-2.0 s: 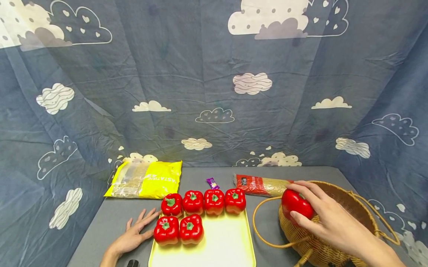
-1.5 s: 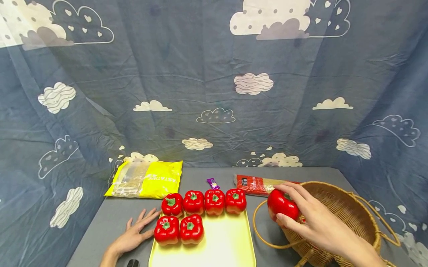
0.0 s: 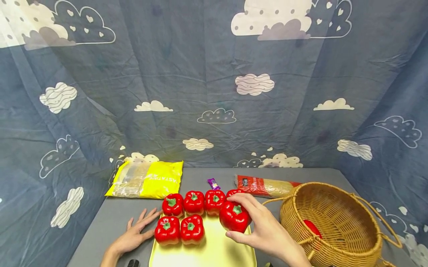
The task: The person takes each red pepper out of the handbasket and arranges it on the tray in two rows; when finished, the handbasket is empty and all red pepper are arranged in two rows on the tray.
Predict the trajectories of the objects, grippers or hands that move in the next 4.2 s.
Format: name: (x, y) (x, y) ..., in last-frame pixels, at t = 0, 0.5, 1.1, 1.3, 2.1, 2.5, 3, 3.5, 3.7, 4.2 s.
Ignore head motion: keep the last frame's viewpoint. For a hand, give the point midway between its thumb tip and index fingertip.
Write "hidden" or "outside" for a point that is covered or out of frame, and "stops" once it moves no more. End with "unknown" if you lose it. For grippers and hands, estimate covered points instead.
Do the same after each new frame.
red bell pepper: (234, 216) (228, 224) (224, 222) (222, 223) (220, 224) (218, 225) stops
right hand: (232, 214) (222, 224) (221, 222) stops

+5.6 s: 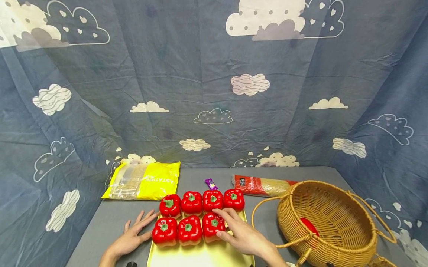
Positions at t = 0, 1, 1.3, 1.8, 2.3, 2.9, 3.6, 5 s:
right hand: (220, 219) (245, 216) (268, 210) (302, 202) (314, 206) (312, 214) (308, 218) unknown

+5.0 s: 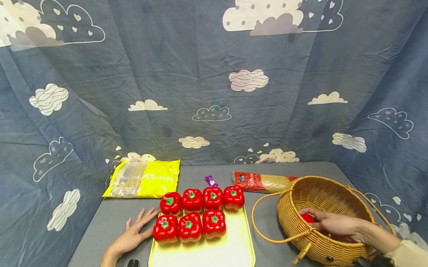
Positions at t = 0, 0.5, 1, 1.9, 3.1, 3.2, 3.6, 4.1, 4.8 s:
red bell pepper: hidden hidden (308, 218) (311, 213) (310, 197) (308, 197) (301, 197) (285, 196) (261, 203)

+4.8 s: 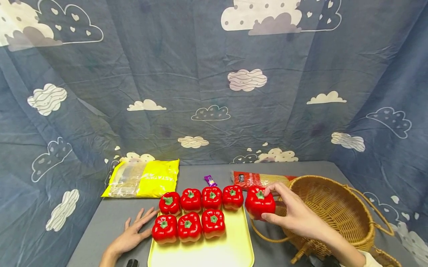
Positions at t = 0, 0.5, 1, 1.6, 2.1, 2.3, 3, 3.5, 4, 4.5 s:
red bell pepper: (260, 202) (248, 209) (241, 208) (238, 212) (238, 214) (237, 216) stops
right hand: (267, 205) (252, 206) (241, 207) (238, 211) (239, 213) (238, 214) (239, 215) (240, 218) stops

